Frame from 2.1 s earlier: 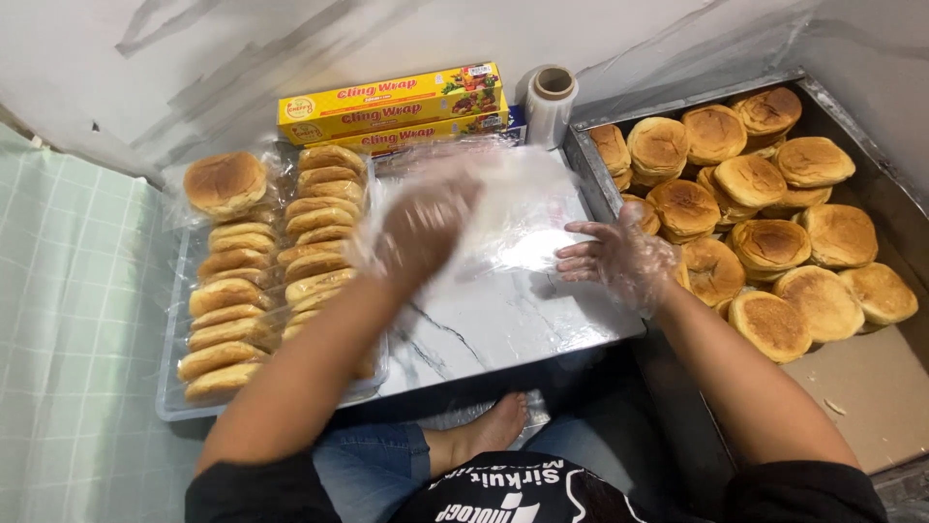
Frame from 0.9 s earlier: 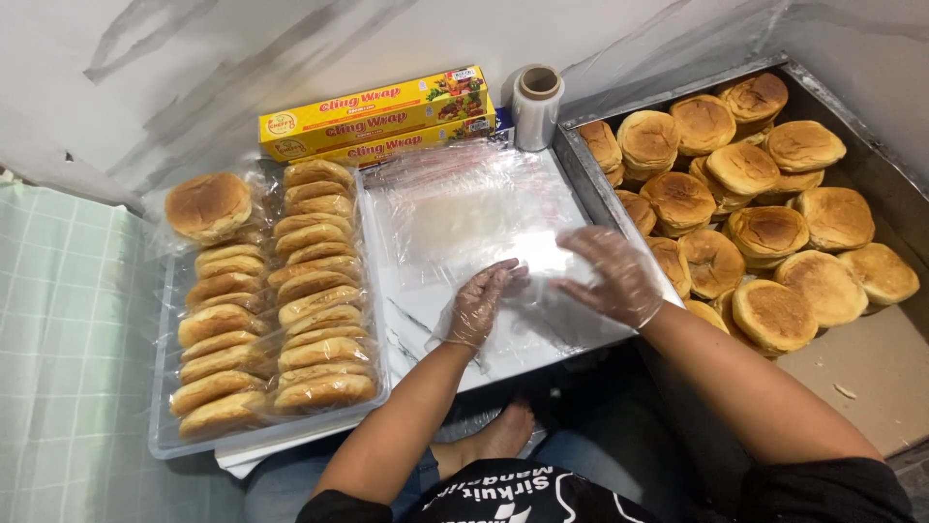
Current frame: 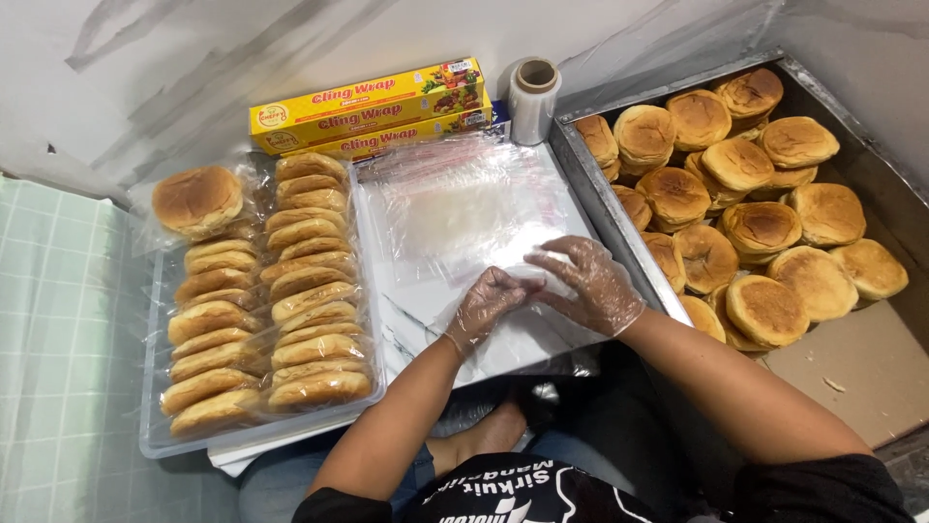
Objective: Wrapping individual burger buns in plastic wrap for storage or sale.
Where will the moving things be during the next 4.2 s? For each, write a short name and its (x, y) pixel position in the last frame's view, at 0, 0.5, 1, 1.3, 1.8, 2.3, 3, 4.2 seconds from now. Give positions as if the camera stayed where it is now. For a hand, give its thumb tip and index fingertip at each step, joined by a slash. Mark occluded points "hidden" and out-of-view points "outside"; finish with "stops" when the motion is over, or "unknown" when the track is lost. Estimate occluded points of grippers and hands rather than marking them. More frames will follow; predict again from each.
clear plastic bag: (537, 308) (538, 309) (538, 312) (537, 309) (527, 289) (520, 273) (530, 288) (526, 288)
left hand: (527, 286)/(520, 278) (520, 277)/(512, 273) (518, 276)/(508, 272) (513, 275)/(501, 273) (498, 266)/(493, 250) (490, 268)/(445, 240) (514, 282)/(519, 281) (506, 291)/(499, 290)
right hand: (532, 294)/(521, 254) (540, 287)/(530, 247) (544, 290)/(538, 244) (546, 283)/(538, 237) (563, 256)/(568, 206) (577, 239)/(591, 197) (565, 267)/(554, 228) (525, 312)/(514, 282)

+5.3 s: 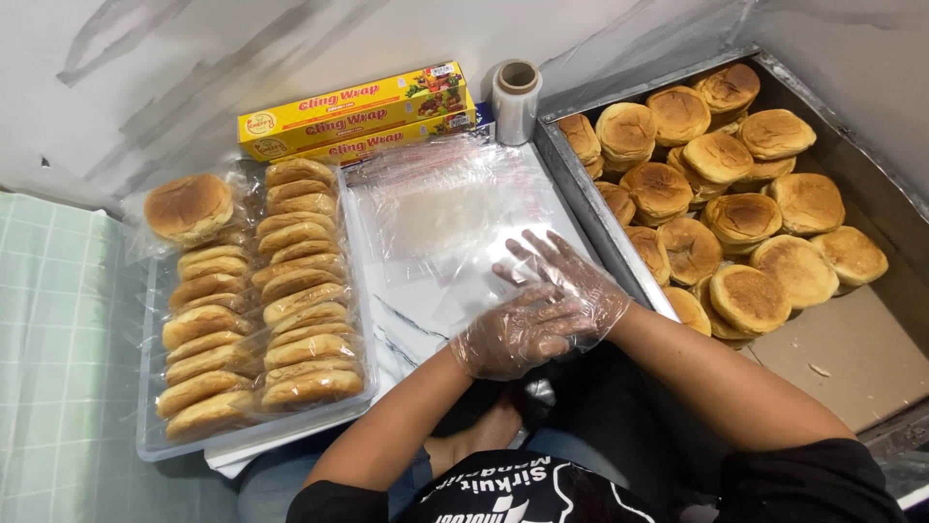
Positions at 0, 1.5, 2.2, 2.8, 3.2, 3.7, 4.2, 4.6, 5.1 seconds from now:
clear plastic bag: (515, 288) (515, 282) (535, 279) (533, 276) (532, 279) (523, 282) (521, 280) (533, 283) (534, 285)
golden burger bun: (749, 298) (749, 298) (749, 298) (748, 298) (747, 296) (575, 297) (536, 270) (547, 243) (529, 258)
left hand: (572, 336)/(579, 327) (480, 259)/(481, 224) (502, 258)/(504, 245) (497, 255)/(502, 234) (497, 253)/(499, 231) (495, 255)/(503, 235) (495, 254)/(502, 231) (503, 268)/(512, 238) (521, 310)/(534, 276)
right hand: (520, 302)/(486, 281) (519, 294)/(514, 274) (756, 283)/(760, 254) (746, 319)/(727, 264) (737, 302)/(740, 300) (560, 272)/(573, 246) (555, 304)/(540, 290) (559, 270)/(551, 256) (543, 290)/(530, 281)

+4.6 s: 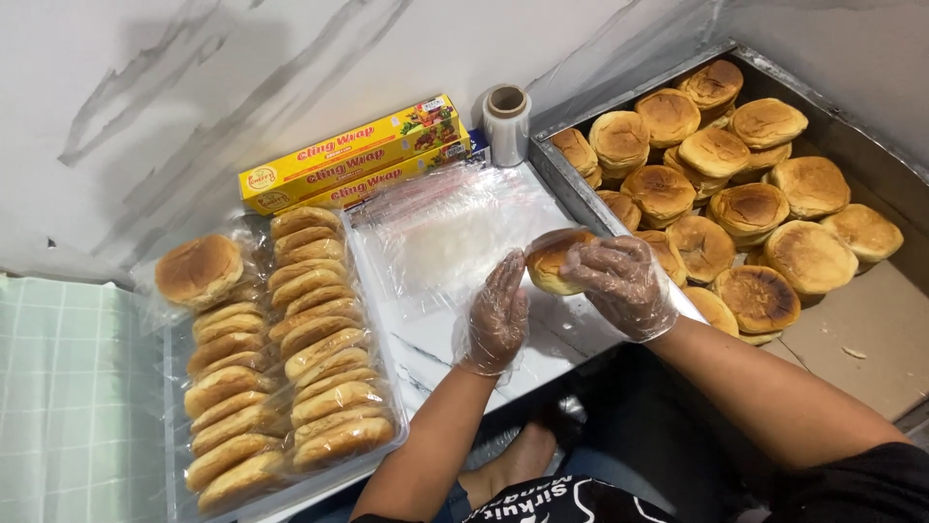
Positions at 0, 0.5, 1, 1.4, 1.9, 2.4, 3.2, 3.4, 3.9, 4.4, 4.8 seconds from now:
clear plastic bag: (552, 302) (552, 303) (541, 304) (543, 301) (552, 300) (548, 288) (545, 286) (548, 284) (548, 286) (544, 291) (526, 282)
golden burger bun: (563, 261) (547, 279) (519, 280) (526, 276) (533, 271) (542, 275) (528, 276) (530, 274) (535, 277) (531, 289) (511, 275)
left hand: (520, 291)/(524, 259) (543, 330)/(551, 294) (527, 297)/(529, 279) (541, 302)/(551, 296) (582, 366)/(570, 293) (473, 261)/(471, 248) (534, 281)/(519, 262) (543, 294)/(520, 263) (521, 279)/(525, 261) (514, 288)/(523, 272) (482, 277)/(501, 253)
right hand: (576, 285)/(566, 272) (564, 308)/(549, 301) (553, 297)/(563, 279) (567, 309)/(563, 274) (560, 277)/(551, 237) (583, 273)/(576, 227) (566, 297)/(558, 263) (566, 280)/(567, 254) (561, 279)/(558, 253) (581, 266)/(580, 253) (574, 287)/(539, 267)

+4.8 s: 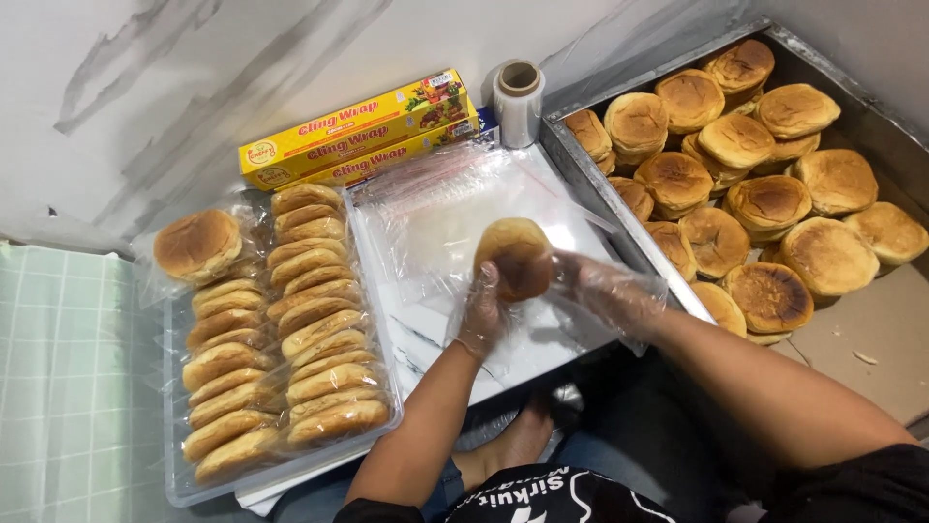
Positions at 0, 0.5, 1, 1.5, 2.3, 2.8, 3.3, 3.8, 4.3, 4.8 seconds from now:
clear plastic bag: (530, 267) (552, 265) (547, 271) (543, 270) (543, 264) (542, 260) (546, 262) (544, 281) (542, 283) (529, 285)
golden burger bun: (514, 260) (552, 262) (548, 274) (543, 278) (544, 271) (544, 266) (547, 273) (545, 284) (542, 285) (535, 286)
left hand: (485, 260)/(506, 236) (503, 262)/(501, 240) (493, 253)/(505, 250) (495, 248)/(502, 247) (490, 251)/(492, 248) (514, 262)/(506, 258) (493, 261)/(499, 278) (495, 275)/(486, 290) stops
right hand: (579, 275)/(544, 252) (567, 240)/(563, 242) (582, 243)/(561, 240) (579, 239)/(568, 248) (584, 238)/(586, 237) (586, 242)/(593, 234) (585, 243)/(589, 231) (590, 260)/(572, 258) (597, 274)/(571, 268) (553, 307)/(540, 288)

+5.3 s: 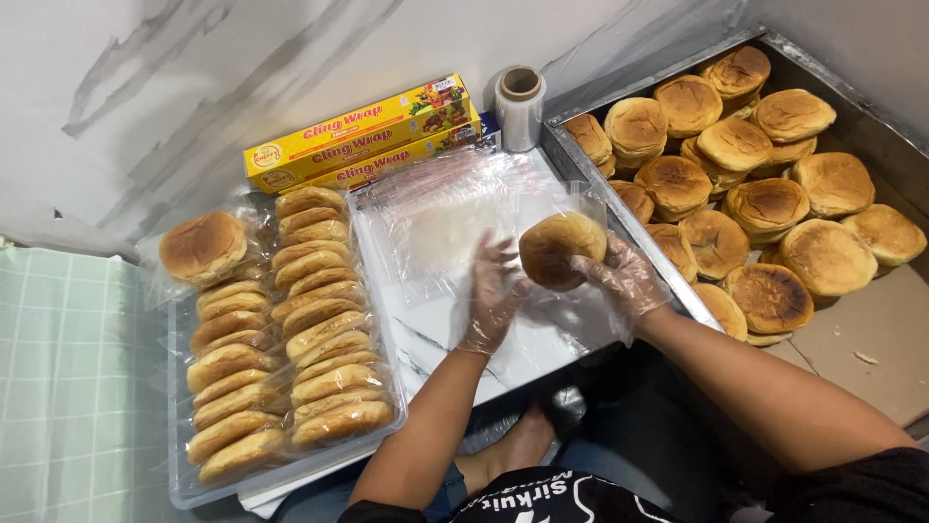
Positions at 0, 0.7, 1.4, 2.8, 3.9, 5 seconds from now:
clear plastic bag: (563, 247) (556, 286) (562, 287) (531, 255) (541, 278) (318, 236)
golden burger bun: (562, 251) (551, 289) (559, 290) (524, 251) (538, 276) (321, 233)
left hand: (537, 283)/(486, 227) (560, 289)/(553, 287) (565, 289)/(550, 287) (516, 261)/(504, 253) (548, 274)/(525, 253) (324, 241)/(326, 258)
right hand: (572, 259)/(578, 236) (583, 250)/(589, 219) (612, 225)/(619, 209) (582, 260)/(585, 225) (580, 248)/(570, 232) (633, 213)/(596, 222)

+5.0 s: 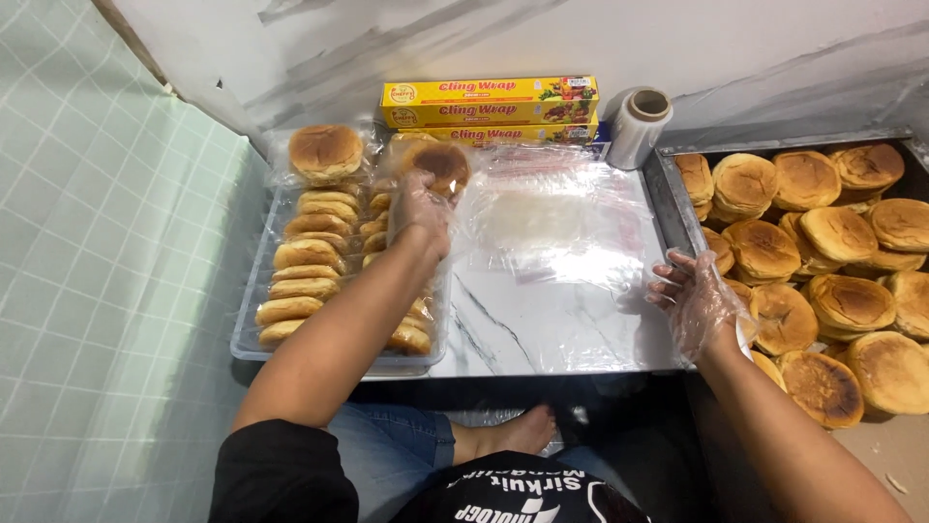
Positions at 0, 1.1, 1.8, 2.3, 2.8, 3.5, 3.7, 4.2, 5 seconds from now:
clear plastic bag: (431, 167) (420, 162) (421, 153) (432, 151) (432, 151) (432, 151) (419, 152) (422, 153) (429, 156)
golden burger bun: (431, 167) (419, 162) (421, 153) (430, 152) (430, 152) (430, 152) (419, 152) (422, 154) (429, 156)
left hand: (422, 180)/(417, 195) (432, 162)/(400, 168) (452, 179)/(435, 136) (444, 147)/(420, 163) (365, 135)/(330, 106) (427, 153)/(424, 119) (455, 167)/(444, 136) (446, 176)/(436, 135) (561, 330)/(547, 251)
right hand: (712, 255)/(670, 253) (688, 260)/(658, 265) (683, 260)/(658, 266) (681, 261)/(657, 266) (687, 255)/(663, 270) (683, 257)/(661, 272) (681, 262)/(656, 269) (681, 264)/(653, 270) (676, 264)/(670, 256)

